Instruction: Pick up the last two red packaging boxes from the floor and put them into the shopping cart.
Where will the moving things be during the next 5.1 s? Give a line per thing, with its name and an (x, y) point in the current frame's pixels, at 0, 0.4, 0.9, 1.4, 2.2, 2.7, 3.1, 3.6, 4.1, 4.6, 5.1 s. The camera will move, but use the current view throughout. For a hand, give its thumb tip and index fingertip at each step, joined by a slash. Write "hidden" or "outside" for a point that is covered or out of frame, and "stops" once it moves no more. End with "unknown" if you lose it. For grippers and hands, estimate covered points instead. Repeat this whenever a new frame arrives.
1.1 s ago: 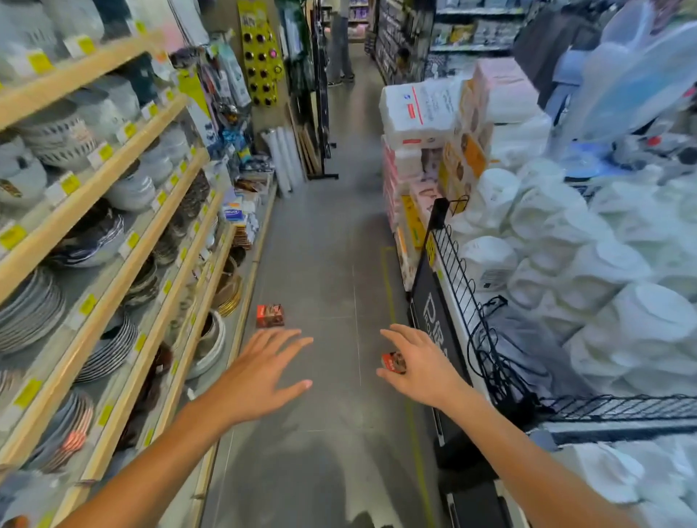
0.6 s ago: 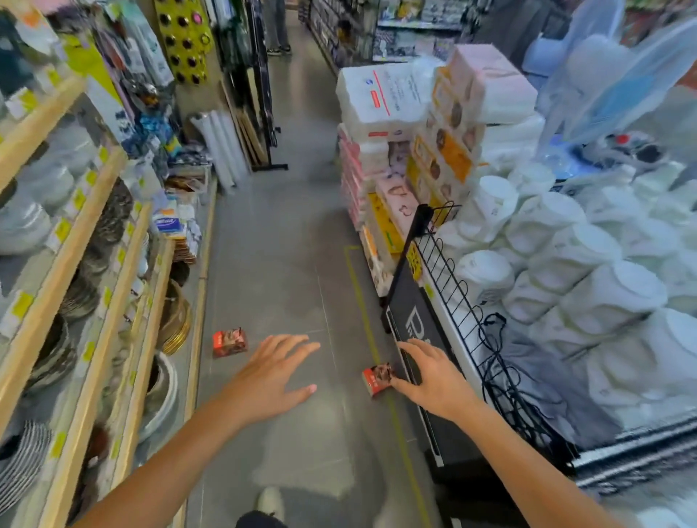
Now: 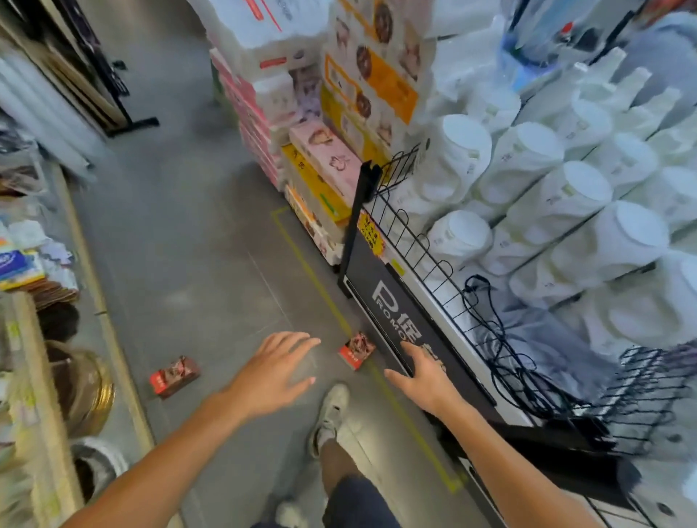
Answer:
red packaging box: (356, 351) (356, 351) (356, 351) (356, 351) (249, 336) (216, 343) (230, 349) (226, 296) (151, 190) (78, 115) outside
red packaging box: (173, 377) (173, 377) (173, 377) (173, 377) (173, 377) (173, 377) (186, 370) (173, 321) (51, 229) outside outside
left hand: (315, 378)/(317, 341) (310, 317)/(310, 296) (309, 333)/(312, 319) (310, 346)/(312, 334) (219, 363)/(216, 351) (183, 379)/(162, 353) (186, 381)/(173, 364) (175, 330)/(151, 315) (54, 241)/(4, 216) outside outside
right hand: (383, 371)/(402, 341) (356, 311)/(380, 317) (349, 339)/(374, 345) (345, 338)/(376, 351) (237, 346)/(262, 315) (212, 361)/(222, 322) (225, 363)/(240, 328) (217, 318)/(235, 272) (134, 223)/(176, 153) (64, 160)/(116, 58) outside

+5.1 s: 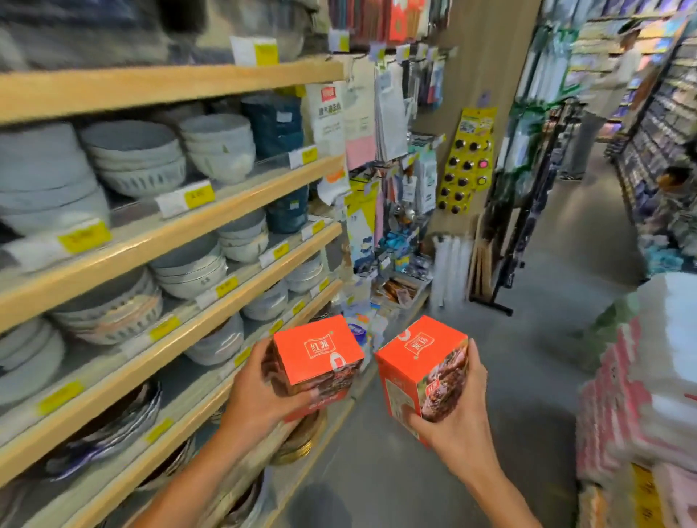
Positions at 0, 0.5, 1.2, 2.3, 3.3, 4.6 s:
red packaging box: (423, 372) (207, 456) hidden hidden hidden hidden
red packaging box: (314, 361) outside hidden hidden hidden hidden
left hand: (322, 398)/(290, 339) outside unknown
right hand: (399, 417)/(468, 339) outside/(255, 387) unknown

